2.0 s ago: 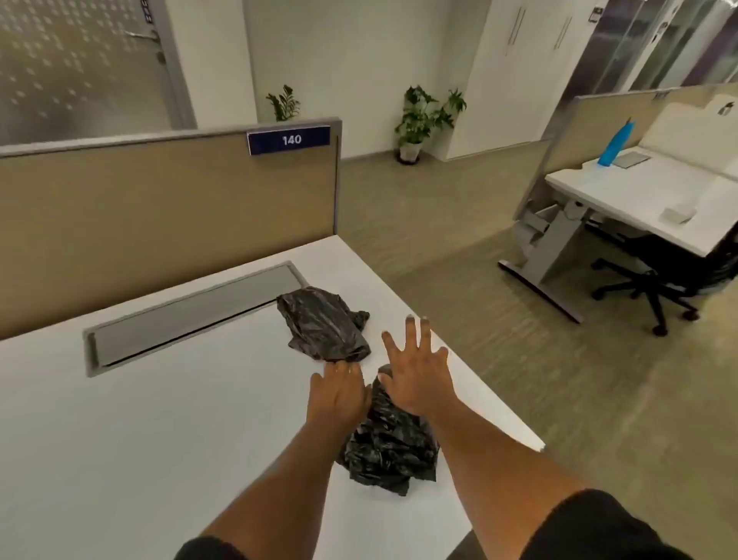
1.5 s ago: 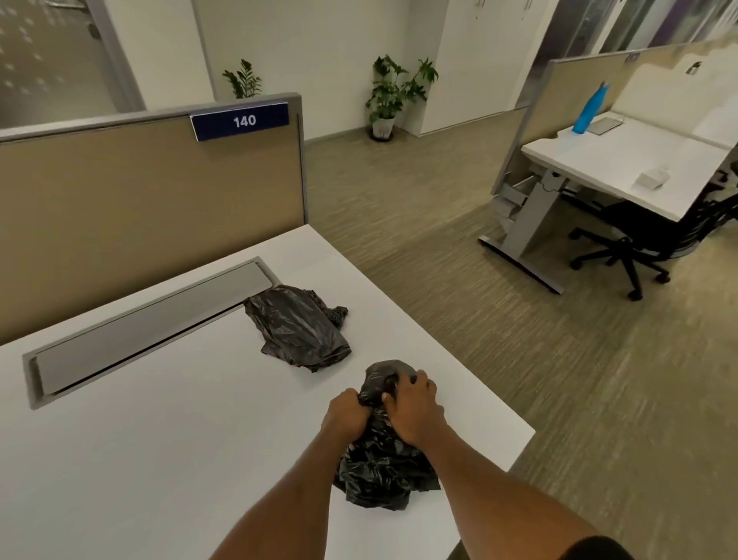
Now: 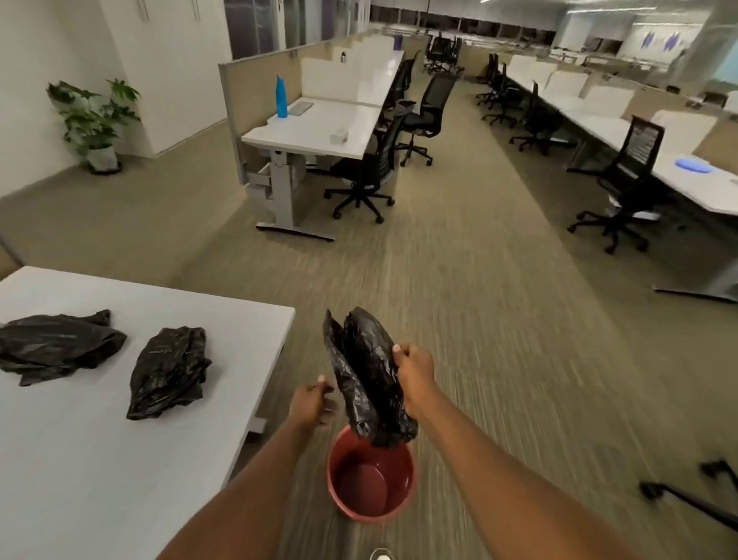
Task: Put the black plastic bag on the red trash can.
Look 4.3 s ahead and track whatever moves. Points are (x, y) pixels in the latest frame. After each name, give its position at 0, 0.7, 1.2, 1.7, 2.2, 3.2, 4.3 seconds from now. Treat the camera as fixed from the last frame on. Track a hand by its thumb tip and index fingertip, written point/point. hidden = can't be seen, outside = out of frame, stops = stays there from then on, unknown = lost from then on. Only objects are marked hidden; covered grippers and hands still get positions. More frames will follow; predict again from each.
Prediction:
black plastic bag: (369, 376) (428, 377) (412, 404) (401, 408) (404, 423) (400, 425) (370, 467)
left hand: (321, 376)/(334, 392) (402, 374)/(408, 380) (394, 381)/(409, 373) (380, 378)/(394, 377) (362, 393)/(363, 390) (367, 390)/(357, 397) (333, 436)/(329, 440)
right hand: (395, 348)/(388, 359) (415, 382)/(412, 390) (404, 378)/(415, 371) (396, 396)/(394, 397) (435, 428)/(449, 406) (412, 382)/(419, 393) (393, 433)/(399, 436)

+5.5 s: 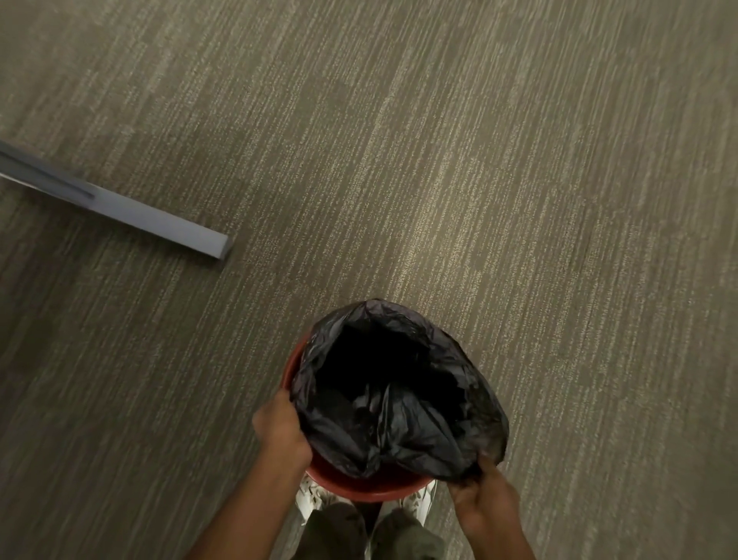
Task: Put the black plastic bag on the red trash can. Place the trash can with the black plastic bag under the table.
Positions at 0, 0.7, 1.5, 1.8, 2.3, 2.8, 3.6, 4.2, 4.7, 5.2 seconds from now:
black plastic bag: (392, 390) (375, 411) (378, 404) (375, 400) (375, 397) (377, 396) (381, 402) (379, 408) (247, 393) (203, 381)
red trash can: (374, 410) (374, 410) (374, 410) (374, 410) (374, 410) (374, 410) (374, 410) (367, 416) (212, 409) (162, 399)
left hand: (292, 389)/(297, 398) (269, 461)/(275, 452) (313, 358)/(290, 353) (298, 348)/(295, 353) (296, 317)/(294, 328) (296, 321)/(298, 336) (312, 433)/(300, 390) (318, 448)/(310, 442) (198, 449)/(159, 463) (170, 429)/(120, 451)
right hand: (472, 455)/(462, 446) (400, 528)/(413, 492) (473, 456)/(472, 436) (449, 358)/(453, 354) (466, 350)/(464, 366) (473, 353)/(474, 363) (415, 456)/(437, 438) (439, 353)/(438, 341) (300, 322)/(306, 318) (246, 302)/(250, 306)

